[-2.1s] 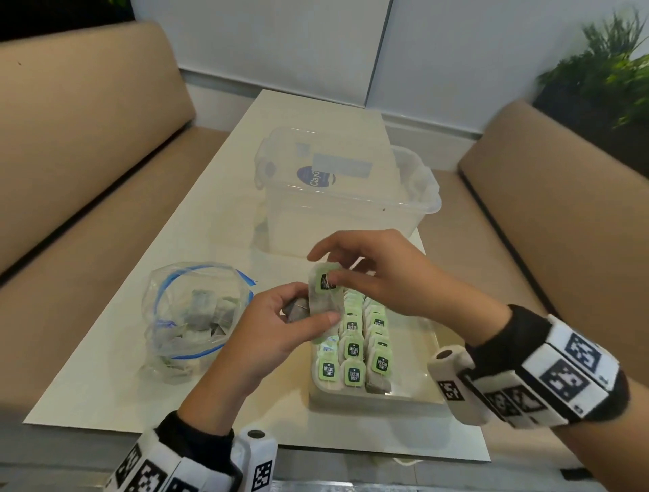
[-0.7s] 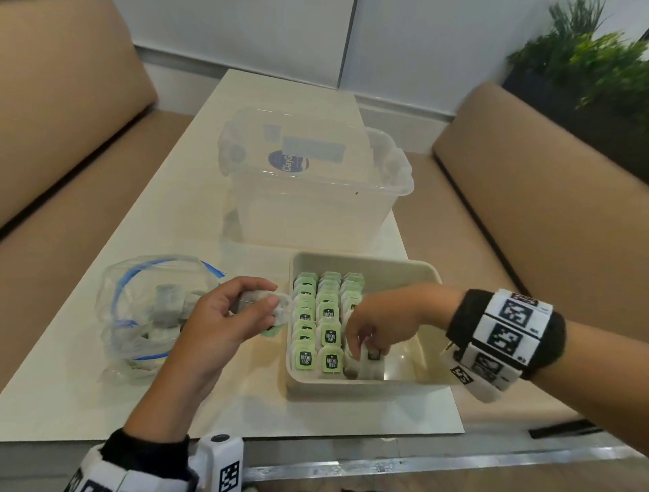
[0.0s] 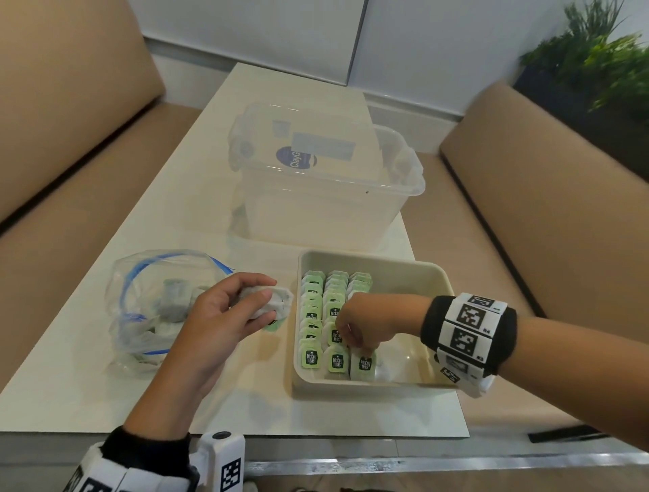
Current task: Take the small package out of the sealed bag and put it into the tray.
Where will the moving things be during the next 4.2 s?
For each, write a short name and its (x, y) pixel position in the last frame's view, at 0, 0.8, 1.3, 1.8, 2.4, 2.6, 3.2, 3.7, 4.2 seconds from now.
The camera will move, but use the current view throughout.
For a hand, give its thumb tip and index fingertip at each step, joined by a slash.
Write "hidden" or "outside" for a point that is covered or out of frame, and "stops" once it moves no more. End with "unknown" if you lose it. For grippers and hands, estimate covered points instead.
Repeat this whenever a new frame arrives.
green-tagged tea bag: (268, 299) (301, 255) (316, 262) (326, 275) (396, 313) (393, 313) (385, 314) (379, 294) (377, 297)
green-tagged tea bag: (272, 322) (310, 289) (303, 301) (292, 297) (274, 306) (269, 309) (268, 309) (271, 302) (273, 303)
left hand: (267, 290)/(276, 282) (300, 268)/(309, 260) (296, 253)/(320, 267) (323, 298)/(324, 282) (273, 293)/(284, 282) (267, 291)/(279, 280) (266, 293)/(277, 281) (259, 296)/(273, 274) (263, 296)/(277, 275)
right hand: (361, 346)/(352, 341) (320, 247)/(310, 235) (325, 246)/(309, 248) (334, 261)/(329, 260) (400, 311)/(406, 314) (392, 308)/(394, 316) (405, 296)/(386, 310) (407, 284)/(384, 290) (403, 285)/(386, 293)

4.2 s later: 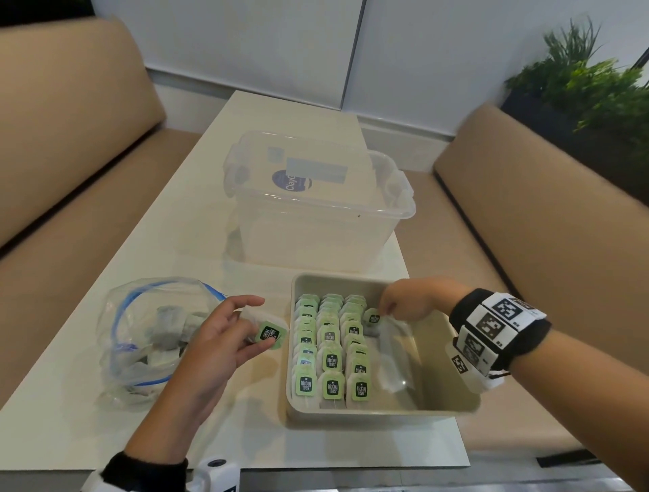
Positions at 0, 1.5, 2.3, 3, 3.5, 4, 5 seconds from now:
green-tagged tea bag: (265, 331) (305, 305) (377, 305) (373, 321) stops
left hand: (255, 323)/(269, 301) (321, 303)/(329, 294) (266, 349)/(267, 362) (264, 378)/(265, 386) (263, 378)/(266, 376) (168, 389)/(73, 361) (182, 385)/(125, 331)
right hand: (397, 307)/(380, 315) (270, 275)/(242, 259) (389, 286)/(375, 306) (394, 309)/(377, 317) (388, 290)/(368, 293) (172, 320)/(187, 328) (156, 352)/(169, 355)

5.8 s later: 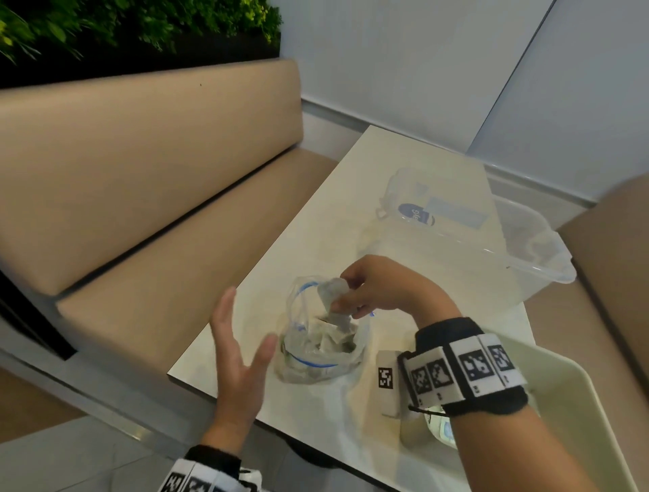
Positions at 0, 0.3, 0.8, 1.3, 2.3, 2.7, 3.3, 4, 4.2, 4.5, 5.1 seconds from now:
green-tagged tea bag: (334, 297) (329, 259) (334, 302) (338, 320) (434, 285) (478, 298) (480, 305) (519, 399) (503, 396) (499, 384) (556, 389)
green-tagged tea bag: hidden hidden hidden hidden (385, 320) (430, 328) (441, 334) (419, 353) (413, 343) (432, 333) (478, 340)
left hand: (275, 330)/(237, 288) (276, 258)/(307, 260) (319, 280)/(347, 282) (326, 281)/(354, 294) (422, 309)/(426, 292) (473, 322)/(474, 303) (478, 333)/(481, 323) (407, 347)/(433, 326) (391, 342)/(425, 324) (424, 346)/(436, 324) (473, 327)/(472, 325)
right hand: (333, 306)/(355, 300) (317, 269)/(324, 264) (346, 323)/(316, 288) (328, 309)/(318, 303) (441, 261)/(435, 264) (477, 273)/(478, 276) (487, 285)/(472, 282) (545, 388)/(524, 400) (537, 382)/(508, 388) (538, 378)/(497, 376) (487, 324)/(475, 319)

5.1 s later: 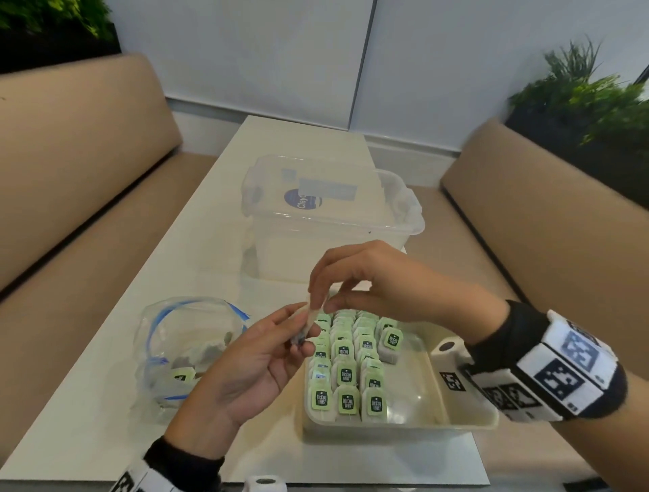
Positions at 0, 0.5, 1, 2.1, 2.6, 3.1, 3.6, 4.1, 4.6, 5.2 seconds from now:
clear zip bag with blue seal: (185, 350) (185, 350) (185, 350) (185, 350) (188, 352) (192, 354) (185, 366) (175, 349) stops
green-tagged tea bag: (306, 325) (343, 303) (401, 363) hidden (389, 348) stops
green-tagged tea bag: hidden hidden hidden hidden hidden hidden (189, 338) (170, 331) (233, 344) (233, 315)
green-tagged tea bag: hidden hidden hidden hidden hidden hidden hidden hidden (252, 345) (271, 344)
left hand: (307, 311)/(316, 307) (310, 338)/(309, 315) (276, 394)/(278, 403) (195, 418)/(119, 387) unknown
right hand: (320, 303)/(310, 302) (352, 291)/(348, 291) (417, 336)/(401, 361) (194, 333)/(200, 338) (181, 375)/(186, 365) (171, 378)/(177, 370) (189, 345)/(187, 342) (163, 341)/(149, 338) (220, 336)/(210, 319) (231, 298)/(236, 301)

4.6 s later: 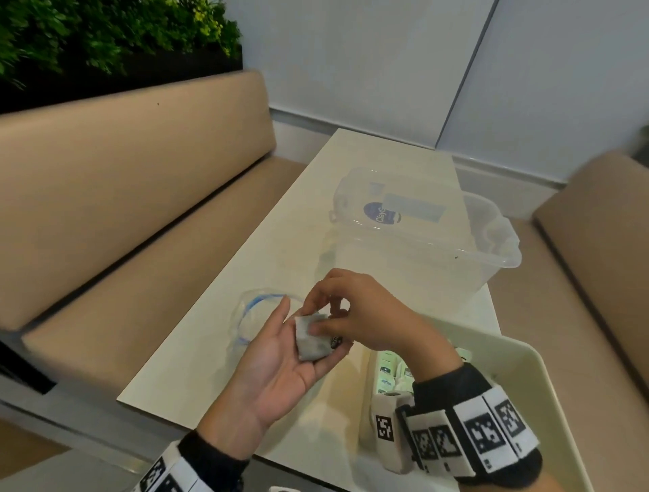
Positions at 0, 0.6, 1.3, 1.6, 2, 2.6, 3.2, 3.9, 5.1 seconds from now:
green-tagged tea bag: (314, 338) (321, 312) (438, 317) (476, 409) (460, 388) (459, 391) (459, 391) (459, 391) hidden
green-tagged tea bag: (334, 343) (353, 347) (346, 342) (345, 346) (350, 345) (350, 344) (349, 338) (397, 316) (461, 397)
left hand: (293, 297)/(334, 301) (305, 287)/(355, 301) (342, 326)/(352, 315) (344, 339)/(345, 323) (359, 350)/(345, 330) (352, 336)/(348, 326) (344, 327)/(345, 324) (415, 344)/(397, 293) (331, 404)/(327, 416)
right hand: (308, 328)/(301, 310) (325, 295)/(329, 299) (456, 306)/(435, 311) (505, 387)/(476, 400) (478, 379)/(463, 388) (497, 392)/(490, 391) (497, 378)/(497, 377) (387, 292)/(375, 295) (491, 382)/(461, 393)

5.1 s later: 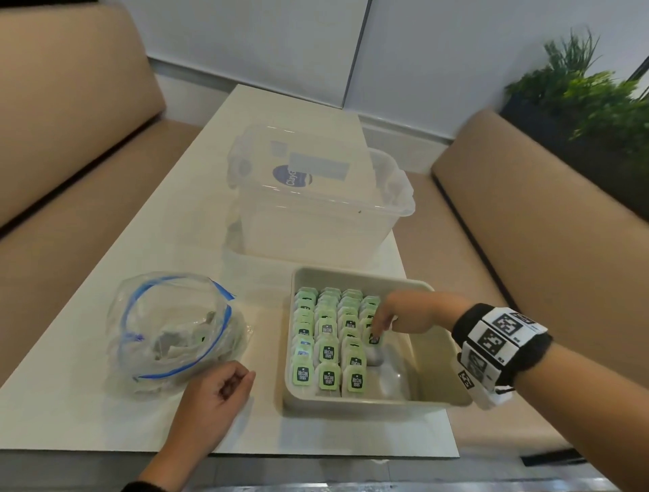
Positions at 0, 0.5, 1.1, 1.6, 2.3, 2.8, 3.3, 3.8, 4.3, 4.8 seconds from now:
clear zip bag with blue seal: (176, 331) (176, 331) (126, 342) (160, 335) (106, 323) stops
green-tagged tea bag: hidden hidden hidden hidden (173, 310) (89, 282) (179, 268) (203, 264) (228, 267) (224, 265)
greyish-white tea bags: hidden hidden hidden hidden (184, 319) (135, 314) (193, 321) (196, 315) (209, 334) (207, 313)
left hand: (251, 378)/(246, 390) (204, 399)/(194, 413) (211, 378)/(134, 308) (206, 367)/(164, 330) (55, 360)/outside (82, 268)/(129, 253) (169, 266)/(217, 270) (168, 262)/(227, 269) (238, 301)/(246, 289) (243, 288)/(243, 266)
right hand: (395, 321)/(373, 336) (330, 288)/(306, 293) (179, 354)/(177, 337) (167, 358)/(187, 357) (151, 302)/(152, 292) (108, 306)/(107, 289) (170, 278)/(162, 249) (217, 263)/(206, 259) (223, 254)/(209, 232) (217, 242)/(203, 239)

